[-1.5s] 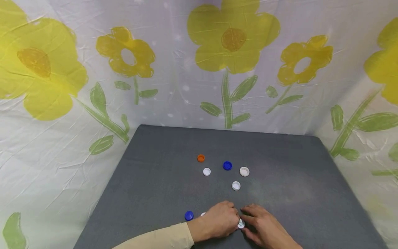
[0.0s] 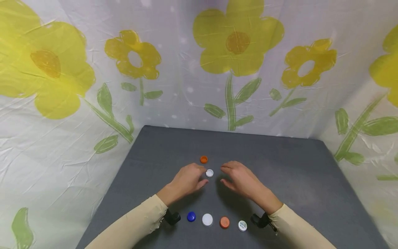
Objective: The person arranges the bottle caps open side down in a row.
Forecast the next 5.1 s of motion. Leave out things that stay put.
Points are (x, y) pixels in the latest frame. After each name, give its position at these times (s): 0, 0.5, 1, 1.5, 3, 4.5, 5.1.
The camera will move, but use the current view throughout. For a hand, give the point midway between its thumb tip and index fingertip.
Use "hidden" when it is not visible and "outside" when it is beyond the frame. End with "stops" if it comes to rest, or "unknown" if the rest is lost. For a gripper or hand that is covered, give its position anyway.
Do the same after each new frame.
white cap with green logo: (210, 173) (210, 173) (210, 173) (210, 173) (213, 179) (211, 180) (205, 180)
right hand: (217, 175) (211, 170) (210, 173) (210, 176) (210, 178) (209, 180) (203, 180)

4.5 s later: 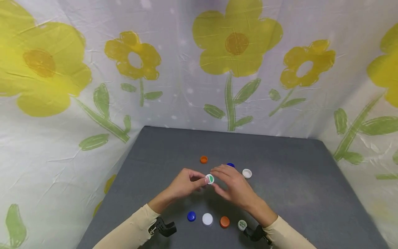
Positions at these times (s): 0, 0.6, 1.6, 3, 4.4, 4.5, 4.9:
white cap with green logo: (210, 179) (204, 179) (193, 193) (194, 195) hidden hidden hidden
left hand: (205, 180) (199, 179) (187, 194) (210, 175) (230, 187) stops
right hand: (208, 180) (202, 179) (193, 196) (227, 171) (239, 188) stops

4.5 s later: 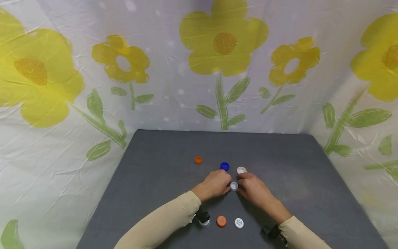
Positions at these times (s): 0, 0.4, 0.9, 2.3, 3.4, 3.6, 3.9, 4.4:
small plain white cap: (234, 185) (233, 184) (231, 178) (215, 178) (212, 180) (212, 179) (211, 178) (207, 184)
left hand: (225, 186) (225, 185) (224, 179) (208, 179) (205, 180) (206, 180) (205, 178) (201, 185)
right hand: (234, 186) (232, 185) (231, 178) (213, 180) (209, 179) (209, 179) (211, 179) (206, 184)

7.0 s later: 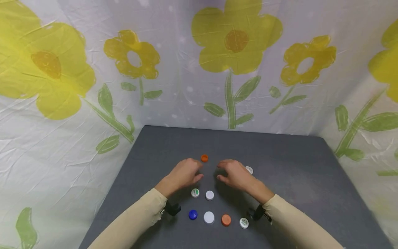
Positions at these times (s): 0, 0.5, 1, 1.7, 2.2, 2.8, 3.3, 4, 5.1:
small orange cap: (205, 158) (205, 158) (205, 158) (205, 159) (205, 158) (209, 159) (215, 164) (220, 175) (222, 177)
left hand: (198, 173) (199, 161) (198, 158) (199, 158) (200, 159) (204, 159) (209, 164) (215, 175) (217, 178)
right hand: (214, 171) (210, 163) (206, 160) (204, 159) (205, 160) (209, 159) (212, 164) (217, 175) (222, 177)

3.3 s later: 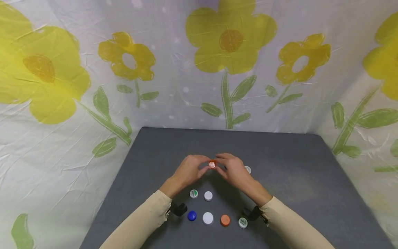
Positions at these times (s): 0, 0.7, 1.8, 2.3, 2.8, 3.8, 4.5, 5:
small orange cap: (212, 164) (218, 175) (220, 177) (219, 180) (222, 177) (224, 193) (223, 195) (224, 196)
left hand: (207, 164) (213, 175) (215, 178) (213, 181) (216, 176) (219, 192) (217, 195) (215, 180)
right hand: (210, 164) (215, 175) (219, 177) (217, 179) (220, 179) (223, 193) (222, 195) (227, 184)

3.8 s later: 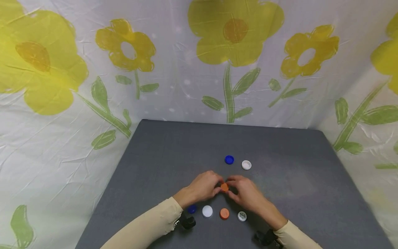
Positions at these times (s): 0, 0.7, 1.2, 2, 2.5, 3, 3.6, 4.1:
left hand: (219, 186) (217, 190) (215, 175) (222, 155) (222, 158) (222, 162) (223, 161) (224, 160)
right hand: (223, 188) (222, 190) (228, 179) (232, 156) (230, 159) stops

